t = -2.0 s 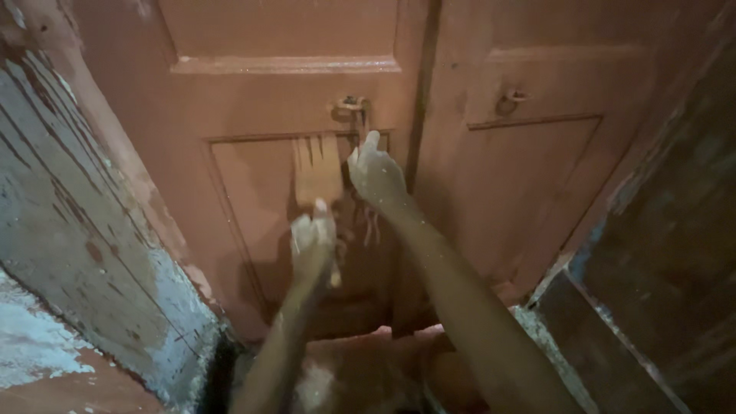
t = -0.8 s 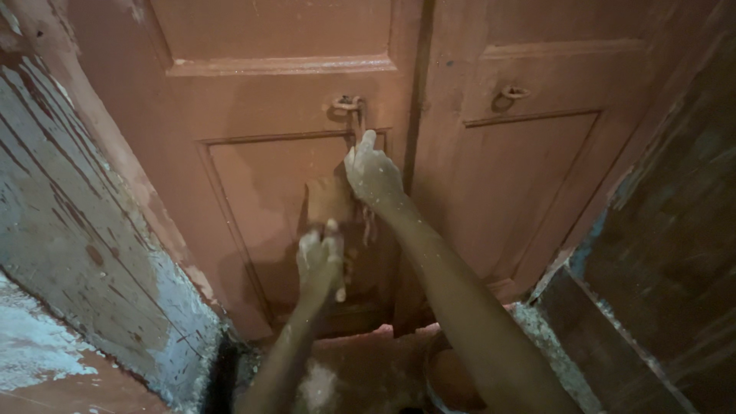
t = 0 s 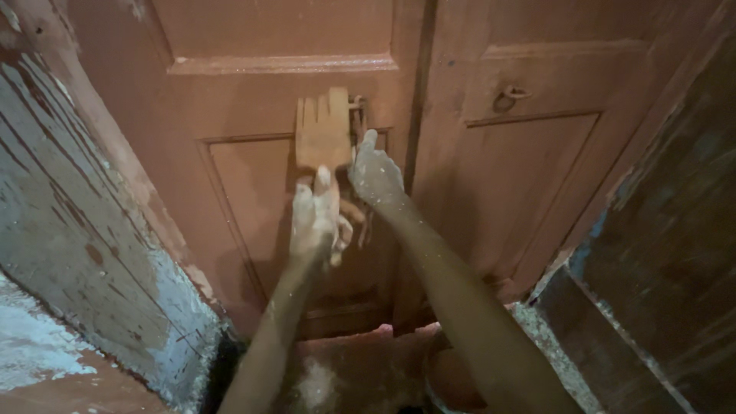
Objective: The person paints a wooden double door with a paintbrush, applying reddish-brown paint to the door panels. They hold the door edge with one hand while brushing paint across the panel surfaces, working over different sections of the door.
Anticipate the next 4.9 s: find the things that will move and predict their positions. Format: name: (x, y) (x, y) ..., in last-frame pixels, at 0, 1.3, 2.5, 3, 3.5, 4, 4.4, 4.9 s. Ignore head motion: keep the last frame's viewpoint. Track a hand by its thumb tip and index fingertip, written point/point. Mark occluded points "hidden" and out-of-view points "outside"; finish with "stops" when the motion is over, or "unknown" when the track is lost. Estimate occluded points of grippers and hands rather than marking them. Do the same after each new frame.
wide paintbrush: (324, 159) (331, 239) (329, 213) (318, 176) (319, 181) (306, 140) (323, 263) (300, 125)
left hand: (322, 175)/(339, 206) (333, 246)/(347, 267) (325, 217)/(331, 240) (322, 192)/(330, 215) (328, 187)/(335, 215) (296, 149)/(317, 168) (321, 262)/(330, 287) (296, 137)/(307, 163)

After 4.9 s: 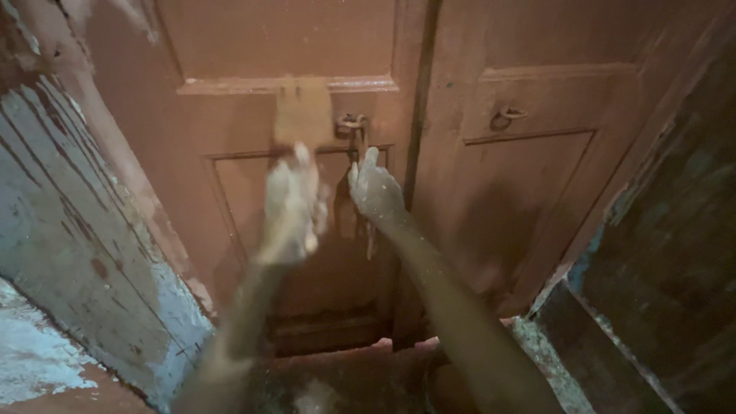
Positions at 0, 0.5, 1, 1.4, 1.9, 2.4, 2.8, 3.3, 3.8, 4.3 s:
wide paintbrush: (304, 141) (316, 255) (294, 120) (333, 268) (297, 89) (335, 271) (303, 135) (289, 167) (317, 190) (328, 202)
left hand: (299, 153)/(309, 178) (317, 263)/(318, 291) (293, 144)/(304, 159) (332, 274)/(338, 290) (307, 110)/(310, 133) (341, 277)/(345, 291) (301, 149)/(317, 166) (312, 191)/(311, 207) (337, 232)/(335, 208) (334, 232)/(335, 233)

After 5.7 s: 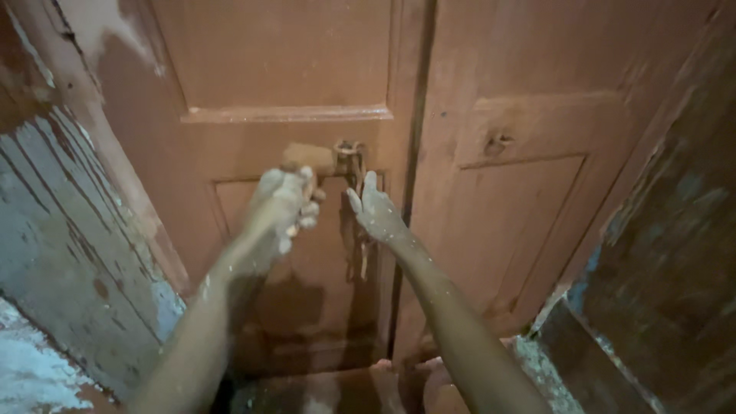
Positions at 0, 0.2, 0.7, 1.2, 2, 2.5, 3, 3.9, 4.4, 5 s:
wide paintbrush: (307, 169) (289, 146) (325, 248) (290, 165) (332, 287) (312, 199) (304, 207) (289, 142) (332, 283) (322, 210)
left hand: (308, 174)/(311, 191) (291, 173)/(292, 166) (326, 273)/(325, 286) (285, 175)/(290, 181) (331, 299)/(338, 300) (305, 221)/(314, 223) (316, 267)/(308, 248) (293, 227)/(288, 206) (331, 321)/(326, 296) (325, 263)/(338, 263)

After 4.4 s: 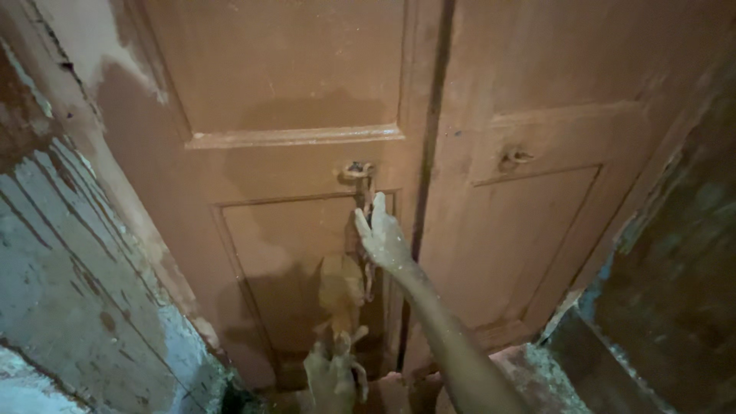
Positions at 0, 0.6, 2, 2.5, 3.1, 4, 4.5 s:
wide paintbrush: (342, 298) (330, 226) (340, 292) (298, 160) (314, 252) (332, 321) (313, 170)
left hand: (341, 337)/(335, 311) (335, 281)/(347, 280) (333, 322)/(338, 319) (304, 222)/(296, 194) (308, 286)/(308, 275) (328, 341)/(319, 329) (321, 244)/(320, 220)

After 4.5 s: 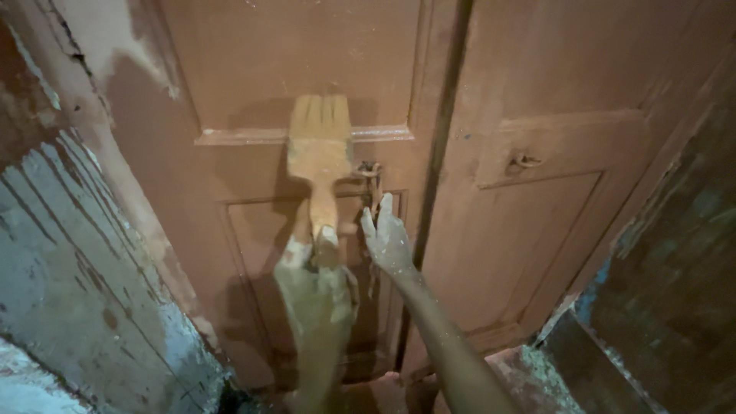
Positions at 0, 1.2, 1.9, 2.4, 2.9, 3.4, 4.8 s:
wide paintbrush: (321, 170) (335, 216) (333, 206) (331, 215) (329, 245) (323, 236) (330, 204)
left hand: (328, 244)/(326, 220) (334, 282)/(329, 263) (326, 252)/(333, 239) (332, 276)/(319, 247) (331, 304)/(323, 280) (322, 295)/(312, 277) (330, 271)/(338, 275)

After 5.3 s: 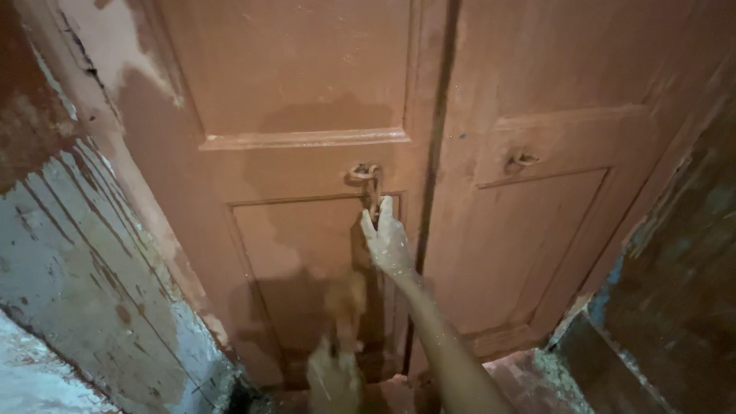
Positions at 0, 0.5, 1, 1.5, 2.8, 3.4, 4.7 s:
wide paintbrush: (346, 308) (318, 195) (330, 260) (316, 195) (323, 232) (315, 232) (317, 222)
left hand: (341, 342)/(329, 329) (312, 245)/(304, 222) (330, 309)/(325, 295) (287, 252)/(282, 257) (303, 298)/(304, 276) (311, 290)/(292, 271) (306, 266)/(307, 282)

